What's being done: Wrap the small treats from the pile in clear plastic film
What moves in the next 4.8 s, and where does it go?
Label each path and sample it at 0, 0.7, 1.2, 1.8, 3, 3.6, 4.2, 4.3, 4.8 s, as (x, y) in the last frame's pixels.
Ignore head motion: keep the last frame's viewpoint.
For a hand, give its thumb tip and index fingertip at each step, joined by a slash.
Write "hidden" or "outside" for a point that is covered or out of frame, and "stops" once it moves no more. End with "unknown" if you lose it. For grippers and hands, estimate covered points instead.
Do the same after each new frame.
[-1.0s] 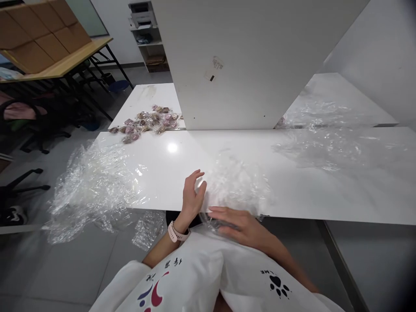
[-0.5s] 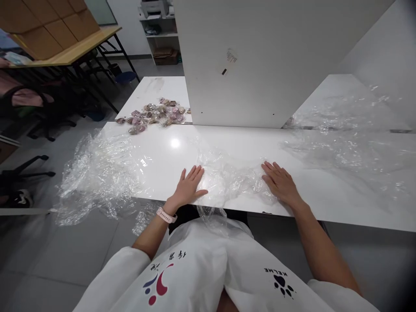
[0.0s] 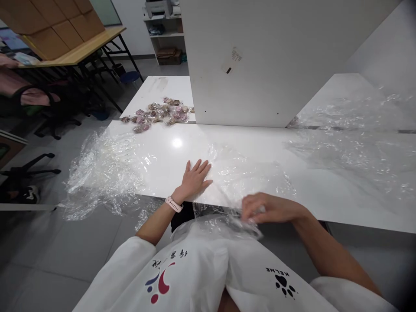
clear plastic film sheet: (242, 184) (231, 175) (231, 175) (231, 175) (244, 187) (239, 177) (240, 172) (246, 174) (258, 169)
pink round treat: hidden hidden hidden hidden hidden (236, 180) (236, 180) (236, 180) (251, 182)
left hand: (212, 179)/(213, 165) (178, 127)/(170, 116) unknown
right hand: (252, 216)/(243, 214) (227, 177)/(225, 163) (227, 177)/(224, 163) (227, 178)/(224, 164) (216, 166)/(207, 160) (258, 200)/(250, 189) (251, 178)/(245, 162) (232, 213)/(227, 190) (277, 190)/(283, 187)

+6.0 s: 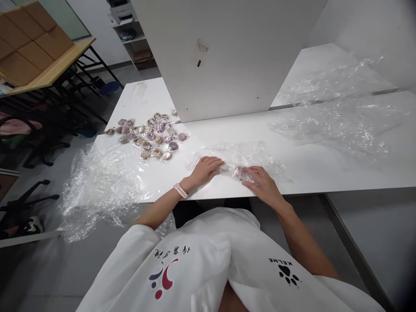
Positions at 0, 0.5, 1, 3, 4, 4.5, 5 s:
pink round treat: (239, 172) (245, 167) (242, 161) hidden hidden hidden hidden
brown round treat: (224, 167) (230, 164) (237, 155) hidden hidden hidden hidden
clear plastic film sheet: hidden hidden hidden hidden (239, 164) (233, 165) (227, 169)
left hand: (219, 172)/(224, 166) (221, 165)/(224, 161) (229, 154)/(233, 145) (213, 182)/(216, 173) (211, 180)/(206, 166) (205, 179)/(202, 166) (208, 178)/(202, 173)
right hand: (246, 180)/(243, 172) (254, 165)/(254, 164) (244, 172)/(246, 169) (269, 97)/(275, 91) (246, 158)/(252, 142) unknown

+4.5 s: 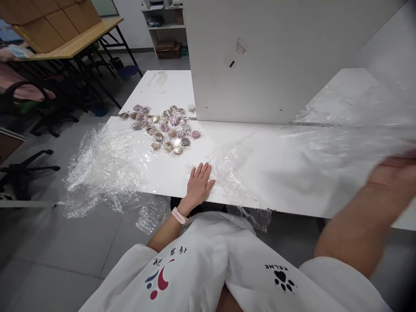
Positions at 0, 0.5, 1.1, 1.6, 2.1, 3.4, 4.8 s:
clear plastic film sheet: (244, 172) (237, 174) (239, 177) (228, 168) (233, 173) (239, 168) (238, 168)
tan round treat: hidden hidden hidden hidden (177, 151) (177, 151) (241, 177)
golden brown round treat: hidden hidden hidden hidden (168, 148) (239, 179) (229, 175)
left hand: (213, 180)/(212, 166) (217, 179)/(210, 173) (196, 165)/(196, 164) (211, 179)/(210, 182) (173, 170)/(171, 172) (241, 199)/(243, 171) (229, 172)/(226, 168)

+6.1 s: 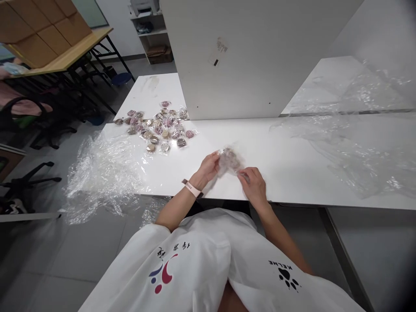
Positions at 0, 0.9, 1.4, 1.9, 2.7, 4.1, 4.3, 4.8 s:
clear plastic film sheet: (229, 161) (273, 165) (295, 105) hidden hidden hidden hidden hidden
tan round treat: (232, 162) (279, 163) hidden hidden hidden hidden hidden hidden
golden brown round treat: (227, 155) (271, 163) hidden hidden hidden hidden hidden hidden
clear plastic film sheet: hidden hidden hidden hidden (257, 146) (231, 166) stops
left hand: (222, 152)/(227, 153) (231, 177)/(232, 167) (216, 180)/(218, 170) (215, 180)/(217, 169) (192, 157)/(207, 160) (208, 176)/(201, 161) (202, 167)/(199, 159) (165, 147)/(169, 142)
right hand: (241, 175)/(240, 174) (271, 163)/(266, 162) (304, 93)/(292, 99) unknown

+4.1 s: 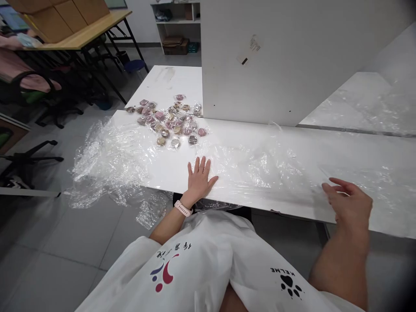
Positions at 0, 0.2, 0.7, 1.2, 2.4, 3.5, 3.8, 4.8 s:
clear plastic film sheet: (260, 172) (260, 172) (260, 172) (260, 172) (266, 174) (261, 174) (256, 176) (251, 165)
dark brown round treat: (192, 140) (192, 140) (192, 140) (192, 140) (192, 140) (231, 178) (232, 178) (234, 157)
greyish round treat: (176, 143) (176, 143) (176, 143) (176, 143) (176, 143) (242, 182) (242, 181) (242, 159)
left hand: (217, 177)/(212, 161) (213, 168)/(210, 158) (176, 142)/(180, 137) (190, 138)/(194, 133) (211, 185)/(211, 185) (228, 176)/(226, 169) (220, 178)/(221, 179) (225, 152)/(225, 156)
right hand: (325, 180)/(331, 175) (329, 181)/(339, 167) (242, 172)/(241, 162) (242, 171)/(241, 161) (221, 193)/(217, 194) (248, 179)/(251, 170) (253, 189)/(248, 183) (253, 163)/(249, 164)

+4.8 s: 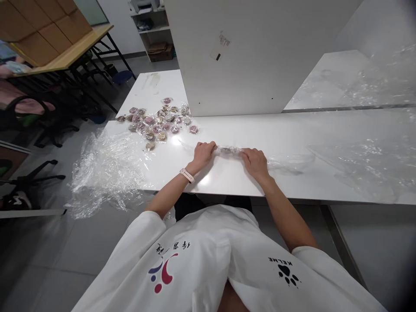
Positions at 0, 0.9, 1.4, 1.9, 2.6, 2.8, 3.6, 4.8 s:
clear plastic film sheet: (234, 153) (230, 152) (239, 173) (237, 177) hidden hidden hidden hidden
dark brown round treat: (226, 151) (224, 147) (233, 176) hidden hidden hidden hidden hidden
greyish round treat: (235, 152) (232, 151) (240, 176) hidden hidden hidden hidden hidden
clear plastic film sheet: hidden hidden hidden hidden hidden hidden (268, 164) (233, 162)
left hand: (214, 146)/(215, 150) (232, 151)/(222, 143) (242, 187)/(242, 171) unknown
right hand: (242, 153)/(239, 154) (246, 153)/(246, 154) (243, 151)/(238, 151) (245, 177)/(235, 166) (288, 86)/(288, 86) (285, 97)/(290, 101) (219, 172)/(214, 174) unknown

